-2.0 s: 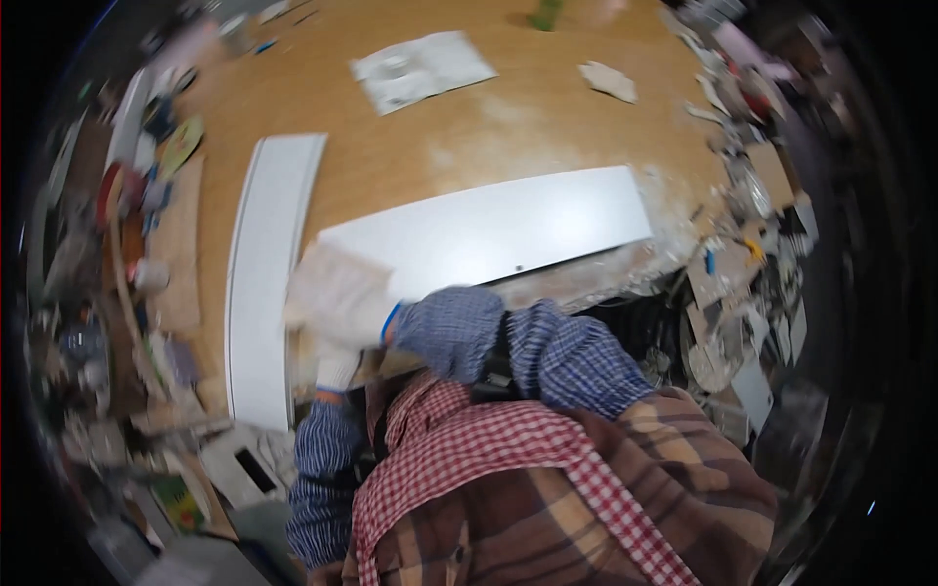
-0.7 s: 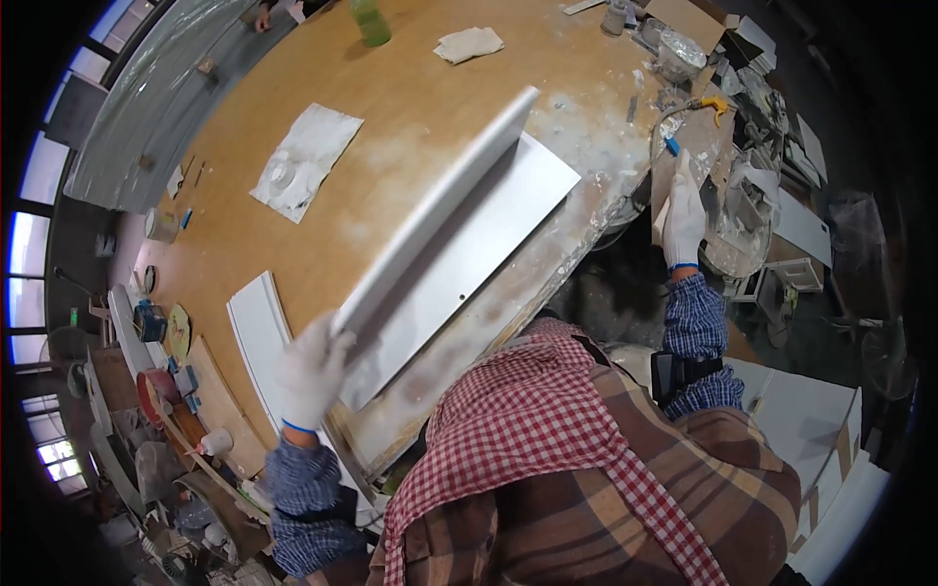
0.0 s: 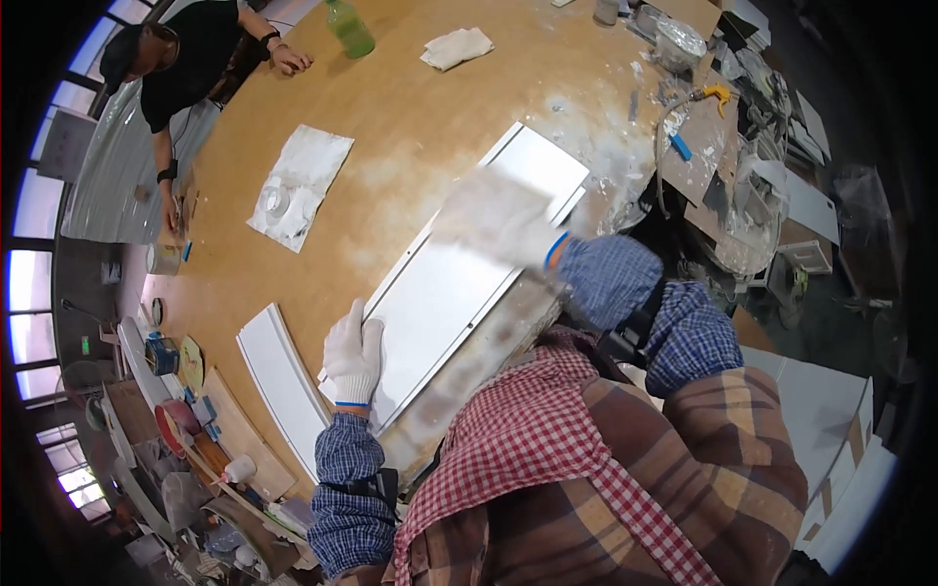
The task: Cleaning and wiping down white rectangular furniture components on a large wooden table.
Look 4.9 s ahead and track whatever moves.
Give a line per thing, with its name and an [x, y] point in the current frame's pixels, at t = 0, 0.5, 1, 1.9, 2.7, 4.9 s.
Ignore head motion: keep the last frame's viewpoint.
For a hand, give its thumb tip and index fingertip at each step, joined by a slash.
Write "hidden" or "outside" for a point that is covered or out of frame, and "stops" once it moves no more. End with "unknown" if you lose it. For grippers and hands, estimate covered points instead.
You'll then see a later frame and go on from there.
beige wiping cloth: [488, 209] [441, 278] [456, 218] [433, 286] [519, 143] [435, 216]
white grooved rectangular panel: [451, 278] [470, 256] [433, 290] [420, 296] [430, 275] [434, 295]
left hand: [376, 325]/[359, 305] [373, 323]/[359, 303] [401, 413]/[353, 401] [404, 413]/[356, 399] [352, 343]/[336, 324] [388, 292]/[386, 297]
right hand: [458, 241]/[448, 229] [426, 329]/[406, 309] [420, 265]/[398, 235] [433, 327]/[402, 307] [497, 164]/[479, 137] [431, 240]/[447, 211]

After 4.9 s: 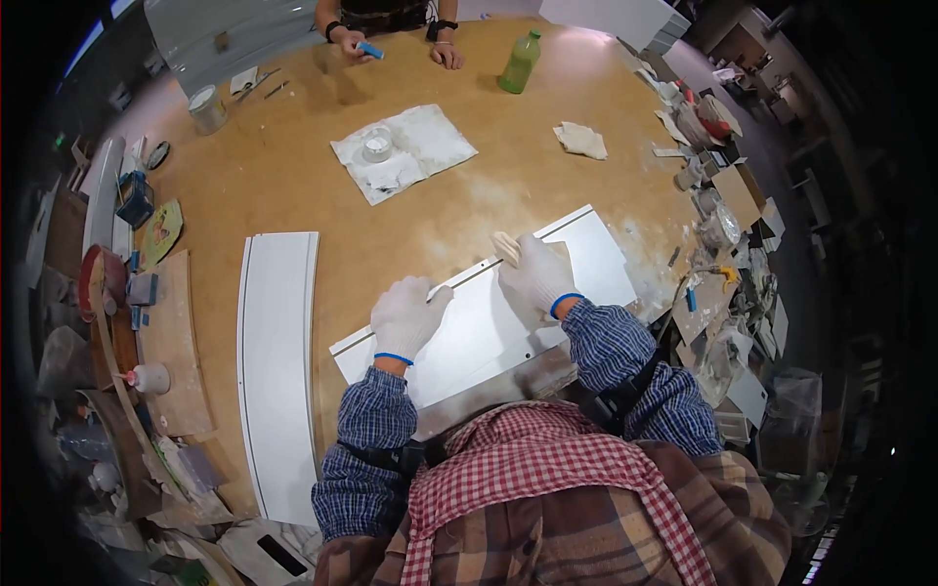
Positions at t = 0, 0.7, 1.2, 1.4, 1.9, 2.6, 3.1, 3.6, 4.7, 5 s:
beige wiping cloth: [513, 252] [532, 281] [541, 279] [530, 287] [527, 295] [503, 303] [489, 297] [584, 240] [578, 227] [525, 267]
white grooved rectangular panel: [484, 315] [479, 312] [480, 314] [478, 311] [482, 311] [498, 313] [497, 298] [484, 323] [483, 313] [474, 316]
left hand: [446, 291]/[431, 294] [445, 293]/[429, 298] [446, 293]/[430, 296] [444, 293]/[429, 297] [445, 297]/[430, 299] [431, 299]/[426, 309] [438, 288]/[423, 277] [443, 300]/[426, 285] [432, 292]/[414, 280] [365, 360]/[332, 348]
right hand: [503, 269]/[522, 254] [495, 285]/[500, 280] [500, 265]/[514, 265] [494, 275]/[509, 274] [494, 280]/[508, 276] [451, 309]/[454, 299] [441, 313]/[441, 306] [572, 219]/[581, 221] [572, 205]/[574, 207] [478, 256]/[483, 252]

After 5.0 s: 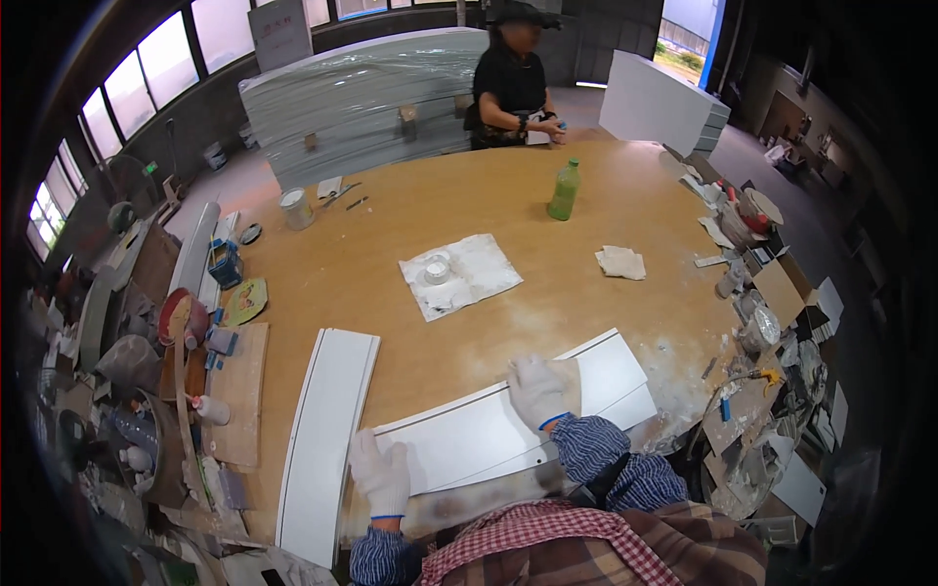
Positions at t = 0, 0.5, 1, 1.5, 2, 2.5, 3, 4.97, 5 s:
beige wiping cloth: [554, 381] [419, 430] [568, 395] [531, 369] [472, 435] [618, 343] [608, 363] [505, 428] [507, 426]
white grooved rectangular panel: [501, 420] [482, 434] [510, 428] [502, 434] [516, 429] [537, 426] [492, 496] [342, 422] [340, 422]
left hand: [401, 441]/[376, 427] [354, 468]/[373, 465] [376, 460]/[375, 454] [375, 453]/[377, 448] [359, 438]/[355, 436] [436, 440]/[430, 428] [428, 499]/[417, 509] [292, 462]/[278, 467] [293, 463]/[277, 467]
right hand: [512, 370]/[518, 366] [374, 455]/[377, 446] [519, 403]/[522, 393] [491, 362]/[493, 354] [423, 462]/[428, 450] [606, 328]/[612, 326] [600, 342]/[598, 341] [460, 443]/[457, 429] [460, 446]/[456, 431]

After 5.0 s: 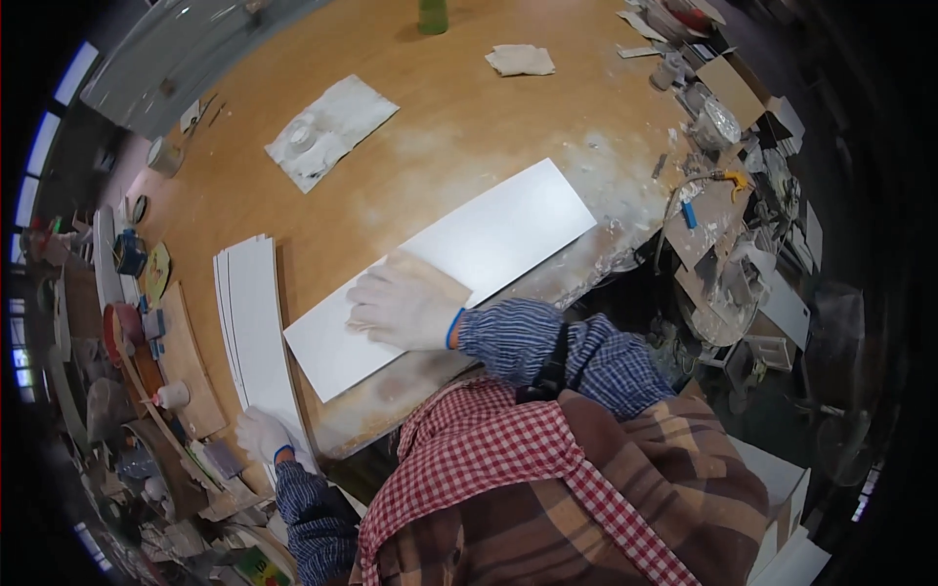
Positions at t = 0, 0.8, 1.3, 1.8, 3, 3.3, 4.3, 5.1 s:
beige wiping cloth: [419, 284] [565, 169] [558, 172] [575, 155] [555, 180] [545, 180] [396, 299] [474, 277]
left hand: [253, 408]/[246, 418] [333, 338]/[331, 337] [361, 315]/[355, 311] [364, 305]/[352, 301] [370, 307]/[359, 306] [371, 300]/[361, 297] [351, 311]/[374, 289] [361, 261]/[369, 253]
right hand: [373, 325]/[364, 310] [526, 164]/[529, 148] [498, 201]/[494, 175] [548, 165]/[540, 144] [570, 144]/[565, 132] [553, 161]/[553, 137] [384, 316]/[362, 283] [482, 299]/[450, 293]

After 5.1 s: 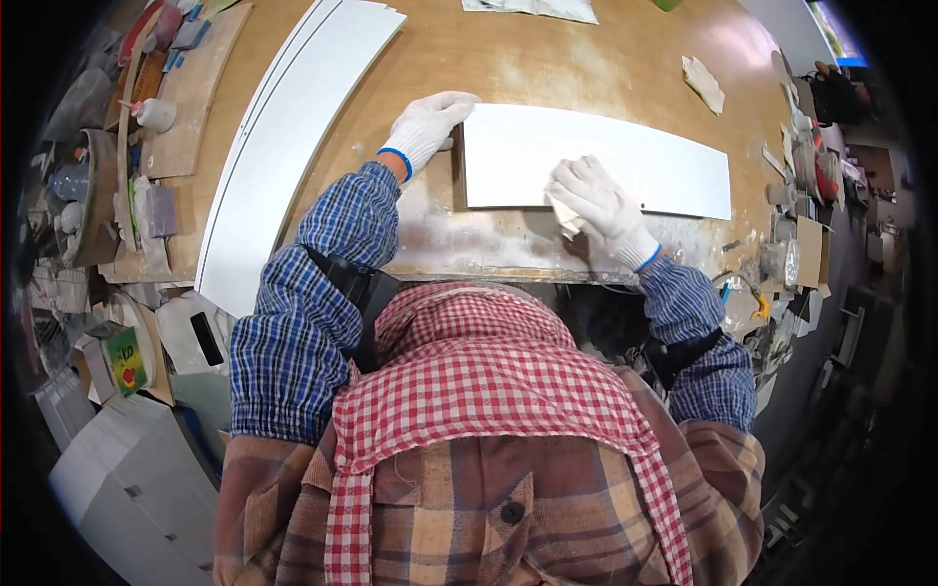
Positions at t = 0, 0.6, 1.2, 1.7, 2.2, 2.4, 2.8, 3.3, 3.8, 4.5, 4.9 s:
beige wiping cloth: [572, 202] [640, 164] [666, 173] [620, 159] [720, 249] [715, 256] [730, 261] [668, 195] [620, 159] [621, 169] [625, 180]
white grooved rectangular panel: [594, 158] [594, 158] [594, 158] [594, 158] [599, 174] [591, 177] [604, 116] [544, 146] [556, 153] [567, 174] [565, 179]
left hand: [471, 106]/[476, 106] [474, 106]/[483, 108] [441, 96]/[439, 92] [540, 134]/[533, 103] [539, 215]/[551, 157] [524, 234]/[550, 187] [518, 113]/[511, 90] [481, 106]/[471, 99] [510, 116]/[499, 107] [561, 138]/[553, 123] [559, 145]/[562, 133]
right hand: [558, 224]/[543, 197] [616, 152]/[615, 141] [661, 180]/[663, 168] [610, 155]/[610, 147] [737, 242]/[742, 229] [732, 253]/[734, 241] [747, 260]/[754, 246] [661, 203]/[674, 173] [607, 168]/[622, 140] [607, 184]/[623, 151] [613, 188]/[630, 155]

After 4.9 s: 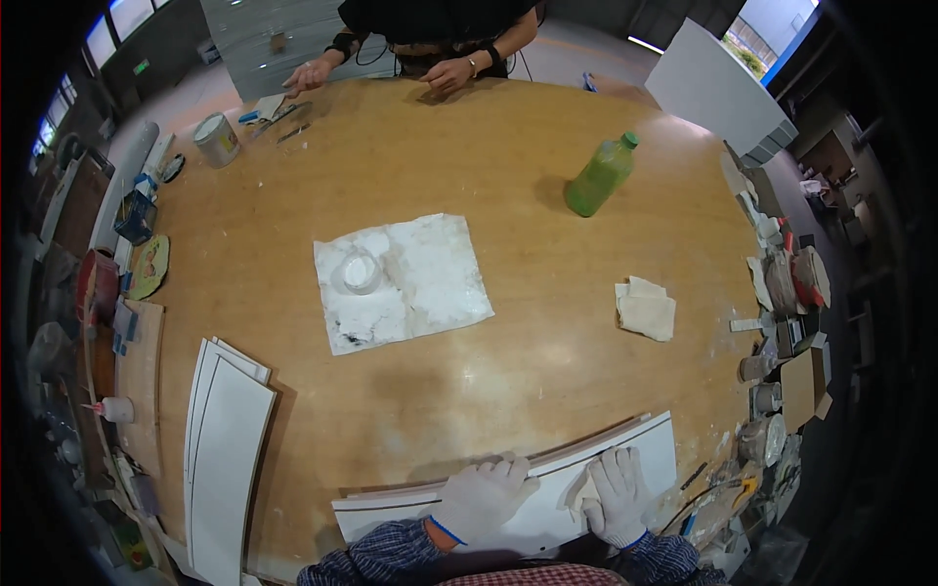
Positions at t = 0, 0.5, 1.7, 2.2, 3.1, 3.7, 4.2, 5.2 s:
beige wiping cloth: [591, 495] [587, 491] [585, 483] [574, 479] [577, 486] [568, 494] stops
white grooved rectangular panel: [535, 501] [535, 495] [513, 470] [506, 461] [508, 470] [534, 483] [563, 483] [555, 482]
left hand: [525, 490]/[527, 473] [534, 484]/[526, 462] [520, 462]/[504, 446] [518, 455]/[501, 441] [519, 461]/[501, 444] [514, 485]/[516, 460] [517, 496]/[511, 474] [521, 492]/[514, 475]
right hand: [580, 505]/[595, 468] [579, 507]/[593, 468] [578, 495]/[593, 465] [565, 488]/[582, 460] [569, 495]/[583, 472] [560, 513]/[576, 480] stops

